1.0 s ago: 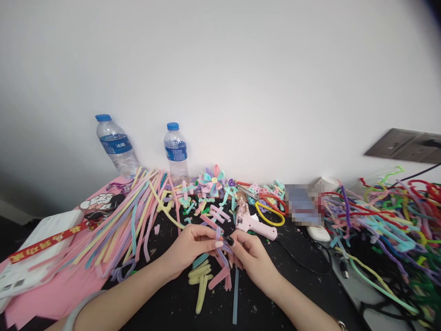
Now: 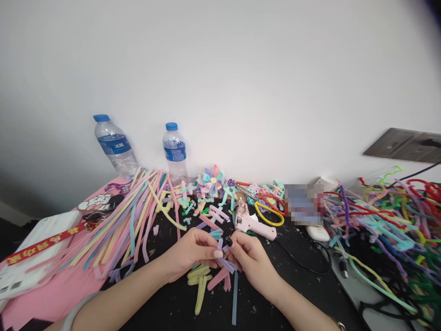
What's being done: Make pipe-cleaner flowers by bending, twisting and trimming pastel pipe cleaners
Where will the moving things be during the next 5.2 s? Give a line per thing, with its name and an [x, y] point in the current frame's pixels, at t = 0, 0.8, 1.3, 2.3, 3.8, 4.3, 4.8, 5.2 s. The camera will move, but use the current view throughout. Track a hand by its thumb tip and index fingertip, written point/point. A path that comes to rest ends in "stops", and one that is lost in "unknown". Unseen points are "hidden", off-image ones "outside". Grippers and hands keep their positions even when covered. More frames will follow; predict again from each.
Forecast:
purple pipe-cleaner petal: [225, 258] [227, 258] [225, 249] [219, 239] [225, 253] [224, 245] [222, 242] [222, 241]
left hand: [224, 254]/[221, 258] [226, 262]/[222, 257] [225, 251]/[220, 235] [221, 240]/[217, 237] [224, 254]/[219, 251] [221, 234]/[224, 243] [222, 235]/[220, 242] [219, 238]/[219, 240]
right hand: [229, 239]/[235, 258] [223, 248]/[229, 251] [229, 240]/[234, 250] [228, 246]/[226, 251] [225, 246]/[224, 245] [226, 240]/[229, 241] stops

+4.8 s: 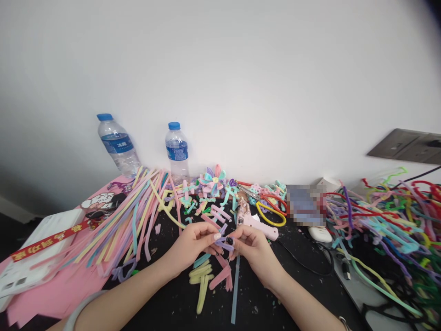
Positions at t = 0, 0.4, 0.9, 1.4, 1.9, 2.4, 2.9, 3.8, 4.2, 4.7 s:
left hand: [224, 235]/[222, 242] [221, 238]/[222, 240] [224, 247]/[224, 244] [221, 239]/[220, 233] [225, 246]/[223, 248] [225, 247]/[221, 258] [225, 253]/[217, 262] [225, 244]/[218, 255] [222, 238]/[219, 246] [222, 244]/[216, 252]
right hand: [229, 238]/[231, 243] [229, 238]/[230, 239] [228, 239]/[230, 242] [226, 241]/[227, 244] [228, 239]/[230, 237] [227, 241]/[229, 242] [226, 241]/[231, 252] [228, 238]/[233, 252] [229, 239]/[230, 244] [230, 239]/[233, 252]

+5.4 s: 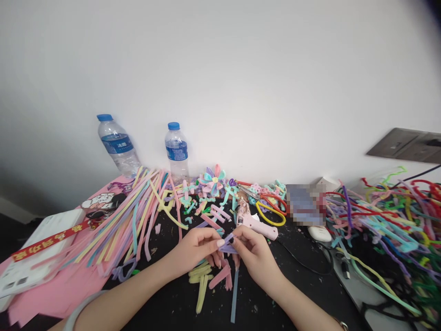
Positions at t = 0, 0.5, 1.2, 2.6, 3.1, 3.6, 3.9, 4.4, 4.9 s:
purple pipe-cleaner petal: [227, 245] [226, 242] [226, 242] [225, 241] [224, 250] [226, 244] [228, 248] [226, 246] [225, 254]
left hand: [226, 240]/[223, 250] [223, 239]/[215, 248] [221, 243]/[214, 251] [222, 241]/[216, 249] [226, 256]/[215, 261] [223, 251]/[222, 250] [225, 256]/[228, 260] [223, 253]/[223, 259] [225, 257]/[220, 266]
right hand: [231, 237]/[232, 245] [231, 239]/[237, 252] [222, 247]/[224, 251] [229, 237]/[233, 245] [225, 244]/[225, 242] [232, 234]/[234, 240] [230, 238]/[233, 245] [230, 235]/[233, 242] [224, 250]/[227, 255]

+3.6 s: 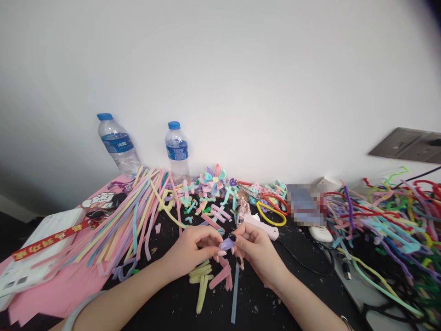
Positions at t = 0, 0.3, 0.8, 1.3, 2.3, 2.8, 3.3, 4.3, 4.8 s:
purple pipe-cleaner petal: [227, 245] [228, 248] [226, 246] [225, 254] [226, 251] [226, 250] [224, 260] [225, 258] [225, 256]
left hand: [224, 251]/[222, 250] [226, 257]/[228, 260] [223, 253]/[223, 259] [226, 257]/[221, 266] [224, 248]/[219, 262] [223, 248]/[219, 261] [230, 255]/[223, 269] [219, 248]/[216, 262] [224, 250]/[221, 265]
right hand: [233, 234]/[235, 240] [231, 239]/[234, 245] [231, 235]/[234, 242] [224, 250]/[227, 255] [231, 246]/[237, 260] [231, 243]/[238, 256] [229, 249]/[240, 263] [231, 243]/[239, 256] [230, 247]/[239, 259]

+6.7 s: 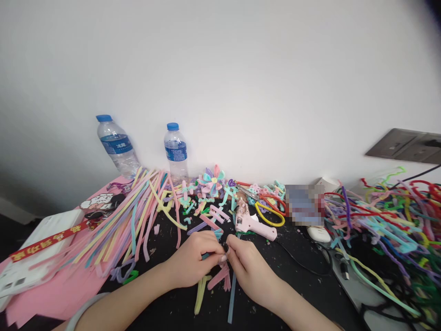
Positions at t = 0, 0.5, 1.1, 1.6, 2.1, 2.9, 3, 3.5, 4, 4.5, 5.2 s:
purple pipe-cleaner petal: [223, 260] [219, 270] [217, 235] [212, 222] [211, 219] [210, 220] [210, 220] [211, 220] [211, 220] [214, 221] [223, 237]
scissors with yellow and red handles: [263, 204] [263, 204] [264, 204] [270, 203] [247, 230] [244, 234] [244, 234] [245, 234] [253, 226] [266, 200] [259, 201]
left hand: [224, 253]/[219, 269] [228, 262]/[221, 273] [220, 229]/[224, 233] [214, 223]/[216, 219] [207, 220]/[208, 219] [206, 222]/[209, 227] [206, 222]/[209, 227] [207, 222]/[209, 226] [208, 222]/[211, 223] [211, 223]/[215, 217] [218, 234]/[223, 230]
right hand: [228, 248]/[234, 260] [227, 250]/[235, 269] [279, 214]/[271, 204] [273, 210]/[274, 206] [249, 236]/[253, 232] [243, 242]/[253, 240] [244, 241]/[254, 241] [242, 242]/[255, 242] [256, 227]/[262, 235] [272, 210]/[271, 198] [257, 217]/[254, 214]

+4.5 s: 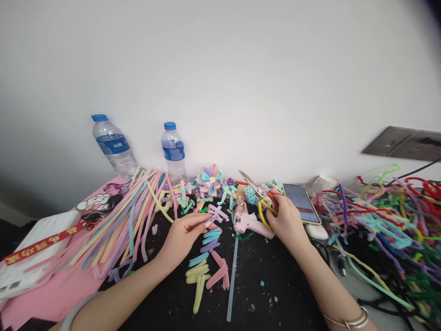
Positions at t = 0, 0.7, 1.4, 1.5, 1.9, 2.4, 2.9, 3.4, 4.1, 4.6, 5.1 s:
purple pipe-cleaner petal: [212, 220] [222, 236] [220, 237] [220, 237] [221, 237] [221, 235] [221, 237] [220, 235] [198, 234] hidden hidden
short pink pipe-cleaner piece: [216, 278] [216, 278] [216, 278] [216, 278] [216, 278] [216, 278] [216, 278] [216, 278] [216, 263] [220, 237] [218, 246]
left hand: [209, 222]/[214, 216] [216, 233]/[221, 229] [219, 234]/[212, 249] [217, 234]/[210, 249] [218, 232]/[214, 245] [221, 236]/[218, 245] [221, 234]/[220, 246] [218, 231]/[213, 245] [195, 228]/[182, 231] [203, 226]/[196, 237] [217, 241]/[210, 250]
right hand: [270, 208]/[269, 197] [255, 216]/[252, 212] [227, 238]/[231, 251] [228, 239]/[231, 252] [229, 238]/[234, 250] [231, 237]/[231, 251] [228, 240]/[227, 251] [230, 237]/[229, 248] [218, 263]/[223, 266] [229, 237]/[224, 244] [226, 248]/[226, 258]

